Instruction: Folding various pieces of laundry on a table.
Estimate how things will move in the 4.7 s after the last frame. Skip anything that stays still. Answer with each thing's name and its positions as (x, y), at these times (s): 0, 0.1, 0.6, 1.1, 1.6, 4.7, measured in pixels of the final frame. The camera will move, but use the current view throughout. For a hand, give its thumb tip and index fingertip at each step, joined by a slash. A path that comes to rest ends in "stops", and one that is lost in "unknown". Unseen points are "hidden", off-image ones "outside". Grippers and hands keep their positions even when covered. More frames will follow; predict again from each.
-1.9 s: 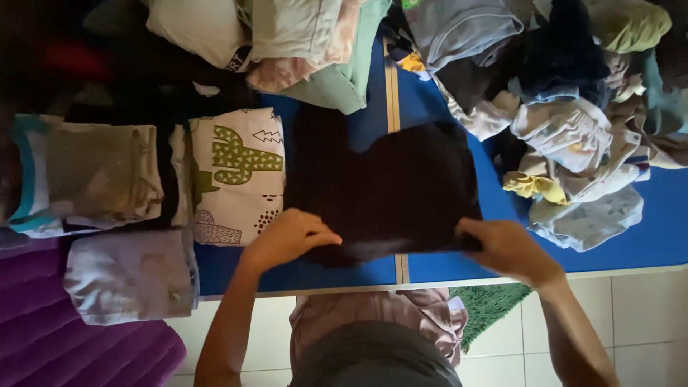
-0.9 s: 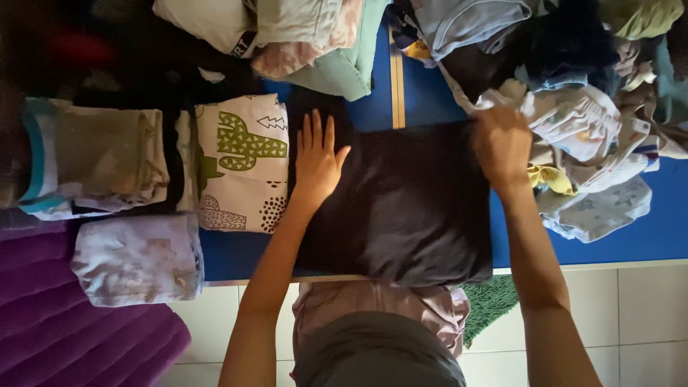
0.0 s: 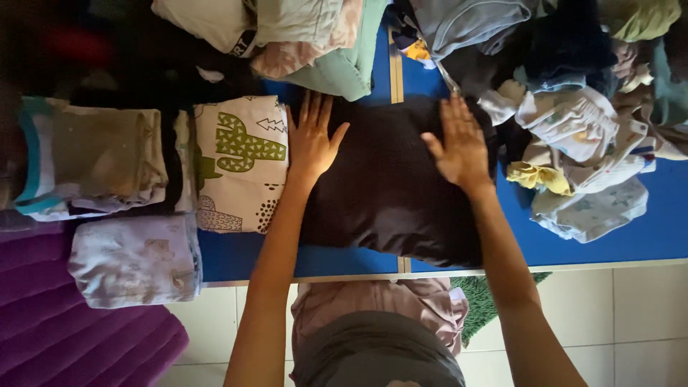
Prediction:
black t-shirt: (392, 181) (392, 181) (394, 178) (409, 164) (411, 157) (386, 186)
left hand: (348, 124)/(329, 92) (345, 123)/(327, 91) (294, 231)/(298, 206) (298, 216)/(297, 196) (360, 173)/(339, 157) (298, 330)/(269, 238)
right hand: (424, 134)/(447, 98) (432, 137)/(453, 102) (334, 260)/(329, 233) (378, 156)/(372, 159) (422, 118)/(394, 117) (403, 159)/(425, 122)

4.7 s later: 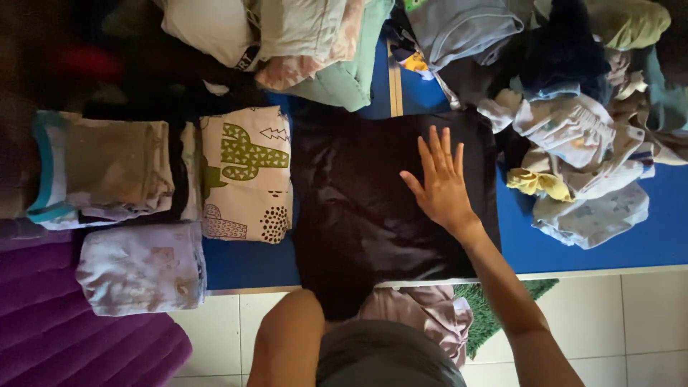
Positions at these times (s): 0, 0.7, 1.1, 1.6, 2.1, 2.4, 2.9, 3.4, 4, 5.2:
left hand: (306, 323)/(280, 241) (354, 139)/(330, 113) (344, 144)/(329, 117) (345, 220)/(319, 194) (345, 225)/(317, 197) (348, 215)/(323, 192) (355, 182)/(327, 149) (353, 164)/(334, 137) (349, 150)/(334, 122) (348, 149)/(334, 121)
right hand: (404, 173)/(424, 138) (399, 155)/(420, 118) (390, 153)/(405, 123) (323, 171)/(310, 145) (325, 191)/(316, 145) (373, 177)/(378, 132) (435, 156)/(451, 121) (410, 155)/(430, 123) (410, 165)/(421, 130) (449, 193)/(474, 162)

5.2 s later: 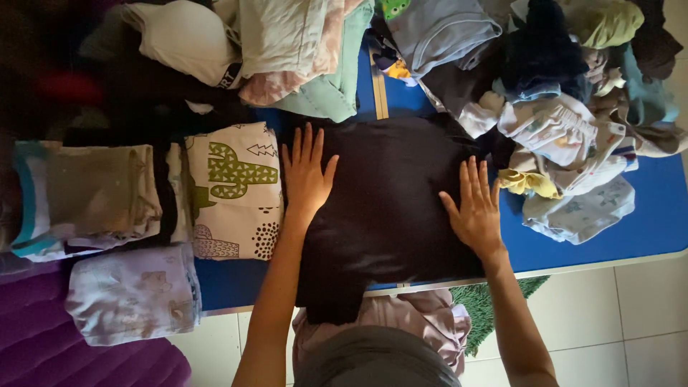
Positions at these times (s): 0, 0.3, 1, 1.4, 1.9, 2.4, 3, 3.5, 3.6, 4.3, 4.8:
left hand: (335, 157)/(320, 129) (335, 156)/(319, 128) (336, 156)/(320, 128) (335, 155)/(320, 128) (336, 156)/(320, 129) (336, 154)/(321, 125) (338, 241)/(313, 211) stops
right hand: (438, 197)/(463, 165) (385, 221)/(409, 183) (453, 221)/(476, 186) (362, 229)/(365, 186) (423, 149)/(436, 114) (350, 189)/(351, 152) (352, 158)/(354, 124) (303, 196)/(295, 159) (300, 185)/(292, 147) (300, 200)/(294, 160) (308, 203)/(304, 162)

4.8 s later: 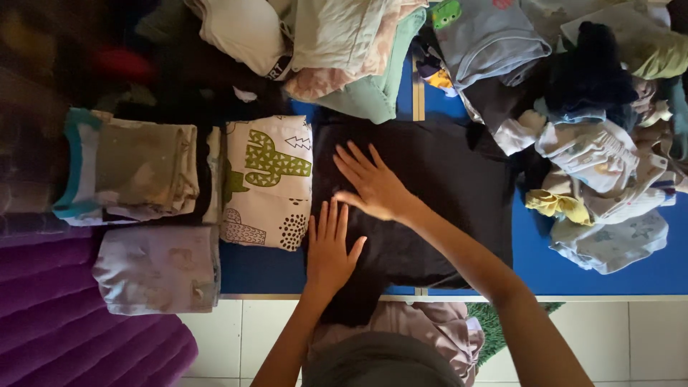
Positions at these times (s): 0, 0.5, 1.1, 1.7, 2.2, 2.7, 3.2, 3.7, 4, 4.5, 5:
left hand: (364, 237)/(342, 205) (363, 237)/(342, 204) (389, 202)/(375, 176) (424, 207)/(412, 167) (413, 199)/(408, 166) (411, 195)/(405, 165) (369, 174)/(351, 146) (355, 167)/(334, 141) stops
right hand: (337, 197)/(338, 157) (395, 170)/(405, 132) (395, 187)/(398, 155) (427, 148)/(438, 117) (433, 172)/(448, 139) (420, 183)/(441, 153) (443, 199)/(468, 169) (420, 194)/(446, 162) (363, 205)/(373, 166) (436, 168)/(458, 137) (419, 175)/(443, 145)

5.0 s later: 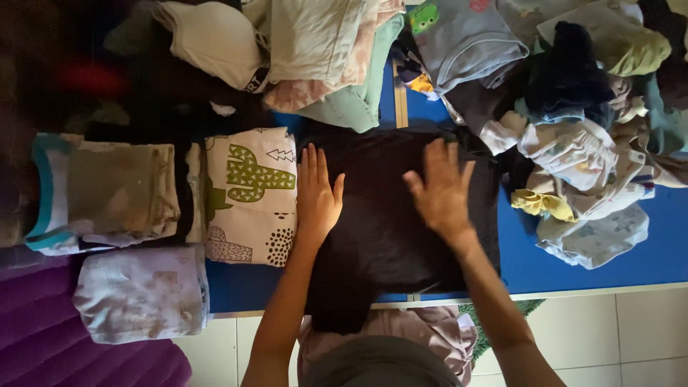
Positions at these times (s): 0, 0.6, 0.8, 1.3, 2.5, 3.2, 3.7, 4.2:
right hand: (406, 178)/(429, 146) (389, 212)/(403, 178) (435, 186)/(455, 159) (378, 212)/(392, 179) (459, 235)/(473, 200) (368, 212)/(371, 170) (429, 158)/(443, 127) (360, 206)/(366, 166)

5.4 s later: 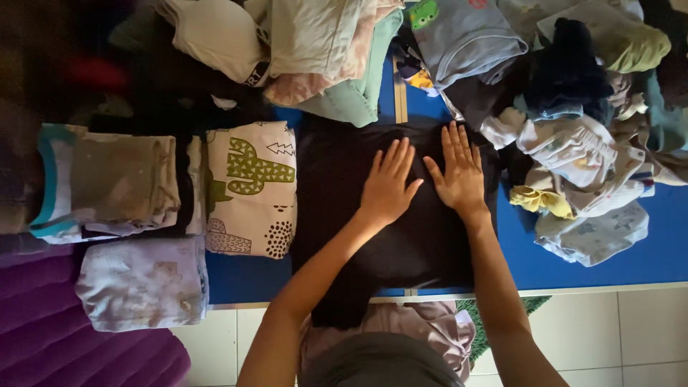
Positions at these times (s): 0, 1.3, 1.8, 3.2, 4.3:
left hand: (420, 181)/(409, 146) (340, 166)/(316, 139) (341, 165)/(318, 139) (330, 270)/(341, 259) (311, 312)/(322, 297)
right hand: (426, 158)/(447, 128) (360, 207)/(373, 165) (424, 180)/(449, 150) (424, 292)/(431, 259) (465, 300)/(466, 273)

